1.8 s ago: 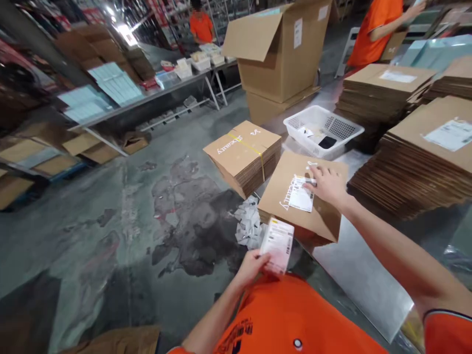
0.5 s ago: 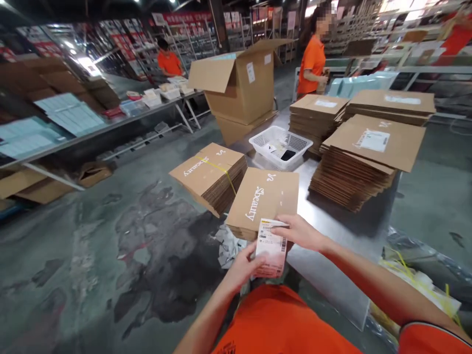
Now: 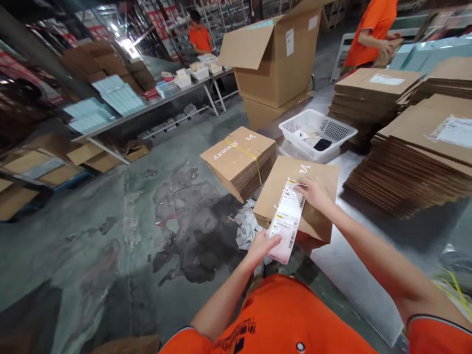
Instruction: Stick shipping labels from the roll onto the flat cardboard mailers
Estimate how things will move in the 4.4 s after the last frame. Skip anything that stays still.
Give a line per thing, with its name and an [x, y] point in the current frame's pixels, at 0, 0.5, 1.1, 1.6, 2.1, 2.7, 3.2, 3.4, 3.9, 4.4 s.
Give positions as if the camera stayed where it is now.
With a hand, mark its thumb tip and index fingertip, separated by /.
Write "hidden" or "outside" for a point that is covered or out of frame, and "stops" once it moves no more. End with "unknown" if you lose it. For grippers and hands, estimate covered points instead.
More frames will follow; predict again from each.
stack of shipping labels: [282, 238] [257, 204] [302, 231] [296, 244] [281, 238] [256, 210] [288, 241] [297, 251] [292, 243] [274, 235]
flat cardboard mailer: [299, 196] [299, 196] [465, 127] [416, 124] stops
flat cardboard mailer: hidden hidden [301, 193] [301, 193] [301, 193] [300, 195] [385, 251] [375, 250] stops
white shipping label: [292, 199] [292, 199] [432, 132] [441, 132] stops
white shipping label: hidden hidden hidden hidden [290, 198] [292, 198] [379, 252] [362, 252] stops
left hand: [283, 237]/[280, 238] [257, 214]/[258, 216] [303, 240]/[301, 243] [297, 234]/[292, 224] [277, 246]/[276, 247] [257, 218]/[259, 220] [287, 251]/[288, 254] [295, 261]/[295, 265] [289, 234]/[287, 236] [271, 227]/[271, 234]
right hand: [295, 188]/[296, 189] [279, 221]/[278, 204] outside [301, 228]/[307, 239] [293, 187]/[295, 180] [312, 208]/[316, 198] [422, 274]/[418, 268] [366, 257]/[368, 241] [295, 234]/[292, 235] [273, 228]/[275, 233]

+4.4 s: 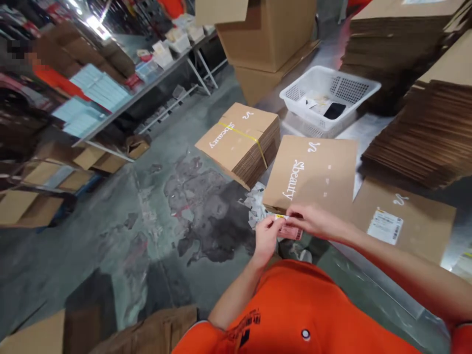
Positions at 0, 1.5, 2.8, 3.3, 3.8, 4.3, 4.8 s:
stack of shipping labels: [288, 227] [314, 243] [266, 203] [306, 228] [328, 259] [304, 243] [284, 239]
flat cardboard mailer: [313, 177] hidden [403, 224] [403, 224] hidden hidden hidden
flat cardboard mailer: hidden [313, 179] [313, 179] [379, 204] [403, 229] stops
white shipping label: hidden hidden [301, 179] [373, 207] [394, 231] [394, 231] hidden
left hand: [283, 219]/[284, 226] [320, 256]/[316, 260] [265, 212]/[267, 213] [304, 238]/[305, 242] [321, 265]/[316, 263] [302, 233]/[294, 240] [282, 244]/[281, 247]

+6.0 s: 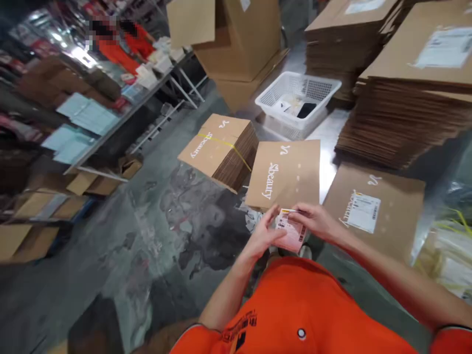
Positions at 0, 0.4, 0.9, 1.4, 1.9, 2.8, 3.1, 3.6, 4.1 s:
stack of shipping labels: [290, 231] [275, 222] [249, 202] [276, 212] [310, 243] [277, 227] [259, 230] [284, 215] [309, 234]
flat cardboard mailer: [285, 175] [285, 175] [285, 175] [308, 185] [386, 217] [360, 216] [360, 216] [360, 216] hidden
flat cardboard mailer: hidden hidden hidden [286, 178] [286, 178] [286, 178] [286, 178] [320, 180] [384, 216]
white shipping label: hidden [273, 181] [274, 186] [302, 193] [384, 223] [336, 222] [336, 222] [336, 222] hidden
white shipping label: hidden hidden hidden hidden hidden [278, 188] [276, 180] [318, 188] [376, 216]
left hand: [290, 229]/[287, 216] [275, 227]/[274, 229] [251, 207]/[253, 208] [275, 219]/[275, 216] [311, 253]/[315, 257] [275, 228]/[274, 231] [259, 231]/[263, 233] [281, 225]/[287, 229] [305, 243]/[305, 247]
right hand: [288, 211]/[289, 217] [280, 172]/[282, 170] [271, 192]/[271, 177] [294, 180]/[294, 168] [416, 205]/[434, 198] [282, 177]/[284, 176] [275, 172]/[276, 160] [347, 187]/[360, 175] [324, 212]/[319, 202]

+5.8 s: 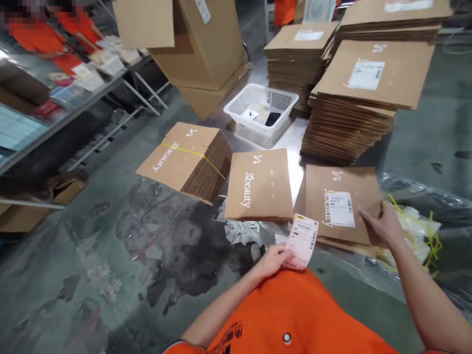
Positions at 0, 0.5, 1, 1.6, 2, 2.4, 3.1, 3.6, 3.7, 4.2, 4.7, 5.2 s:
stack of shipping labels: [301, 242] [318, 224] [318, 227] [268, 232] [256, 229] [226, 210] [280, 225] [264, 226] [260, 222] [228, 226] [241, 213] [276, 227]
flat cardboard mailer: [259, 184] [259, 184] [259, 184] [259, 184] [259, 184] [259, 184] [335, 188] [333, 183] [333, 183] [333, 183] [333, 183] hidden
flat cardboard mailer: hidden hidden hidden hidden hidden hidden [256, 181] [256, 181] [256, 181] [256, 181] [272, 178] [334, 187]
white shipping label: hidden hidden hidden hidden [255, 187] [255, 181] [326, 189] [322, 185] [322, 185] [322, 185] [322, 185] hidden
white shipping label: hidden hidden hidden hidden hidden hidden hidden hidden hidden [254, 188] [271, 182] [328, 186]
left hand: [297, 252]/[298, 255] [320, 224]/[316, 227] [324, 216]/[319, 222] [265, 224]/[263, 223] [256, 238]/[256, 238] [228, 217]/[231, 217] [281, 231]/[283, 234] [260, 216]/[257, 217] [256, 211]/[252, 221] [232, 233]/[236, 238] [241, 221]/[245, 224] [277, 235]/[278, 240]

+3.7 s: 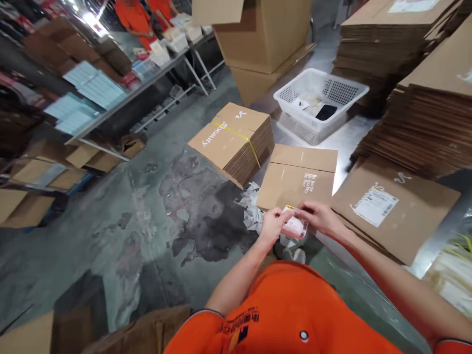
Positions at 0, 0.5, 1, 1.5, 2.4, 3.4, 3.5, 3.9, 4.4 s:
stack of shipping labels: [294, 223] [258, 216] [274, 208] [309, 234] [284, 225] [312, 229] [319, 232] [320, 233] [301, 224]
flat cardboard mailer: [299, 179] [299, 179] [314, 181] [392, 211] [388, 201] [388, 201] hidden hidden hidden
flat cardboard mailer: hidden hidden [298, 181] [298, 181] [298, 181] [366, 201] [396, 214] [401, 208] [401, 208]
white shipping label: hidden [291, 186] [311, 185] [382, 207] [378, 201] hidden hidden hidden hidden
white shipping label: hidden hidden hidden hidden [293, 189] [355, 203] [386, 215] [390, 205] [390, 205]
left hand: [293, 211]/[285, 219] [261, 224]/[263, 229] [274, 216]/[275, 220] [310, 243]/[307, 247] [283, 226]/[280, 231] [303, 237]/[308, 237] [314, 240]/[316, 242] [319, 243]/[315, 247] [300, 214]/[296, 220]
right hand: [295, 206]/[298, 212] [286, 180]/[286, 169] [353, 187]/[353, 188] [427, 229]/[436, 231] [294, 175]/[297, 178] [408, 214]/[401, 211] [439, 233]/[430, 231] [369, 211]/[379, 195] [303, 203]/[305, 209]

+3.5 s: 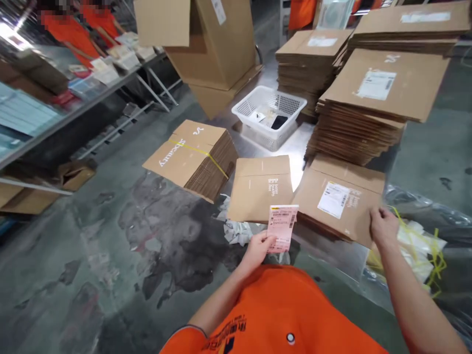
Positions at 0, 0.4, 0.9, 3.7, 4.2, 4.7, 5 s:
stack of shipping labels: [281, 228] [282, 228] [265, 224] [232, 228] [235, 226] [216, 232] [215, 212]
left hand: [277, 236]/[281, 238] [281, 238]/[281, 243] [263, 215]/[262, 222] [235, 237]/[239, 240] [233, 216]/[229, 225] [215, 235]/[220, 236] [213, 217]/[217, 215]
right hand: [367, 206]/[363, 206] [315, 200]/[321, 185] [263, 205]/[267, 210] [229, 204]/[229, 191] [234, 212]/[238, 215] [235, 187]/[236, 177] [241, 203]/[242, 193]

